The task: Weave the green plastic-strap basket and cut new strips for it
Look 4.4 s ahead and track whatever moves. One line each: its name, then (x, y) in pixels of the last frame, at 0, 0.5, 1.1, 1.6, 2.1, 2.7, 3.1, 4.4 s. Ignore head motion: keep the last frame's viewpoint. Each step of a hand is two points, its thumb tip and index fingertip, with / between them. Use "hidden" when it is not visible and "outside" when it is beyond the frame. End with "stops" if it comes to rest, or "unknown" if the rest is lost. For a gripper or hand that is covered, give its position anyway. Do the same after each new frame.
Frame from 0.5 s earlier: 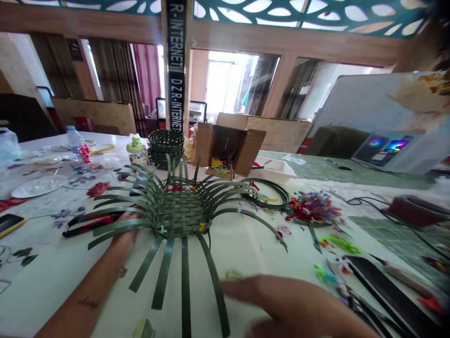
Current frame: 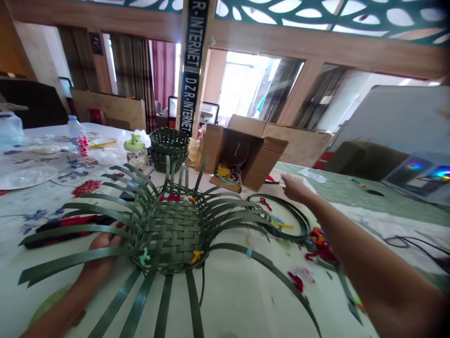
long green plastic strap strip: hidden (275, 181) (342, 190) hidden hidden (276, 291) (258, 294) (329, 153)

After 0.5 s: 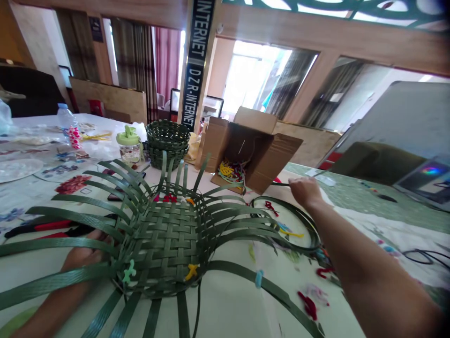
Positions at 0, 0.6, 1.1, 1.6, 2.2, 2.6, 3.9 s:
long green plastic strap strip: (283, 184) (368, 200) hidden hidden outside outside (437, 160)
left hand: (113, 235)/(117, 230) (113, 247)/(118, 251) (85, 277)/(94, 269) unknown
right hand: (295, 184)/(293, 186) outside unknown

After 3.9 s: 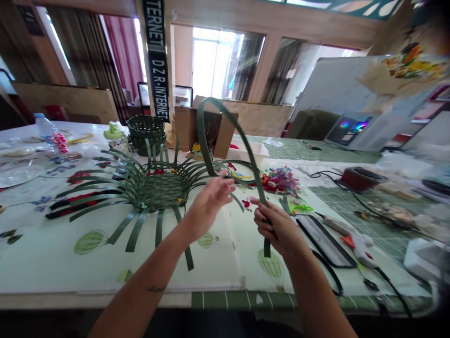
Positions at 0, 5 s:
long green plastic strap strip: (225, 111) (224, 207)
right hand: (256, 207)/(253, 203) (208, 224)/(209, 220)

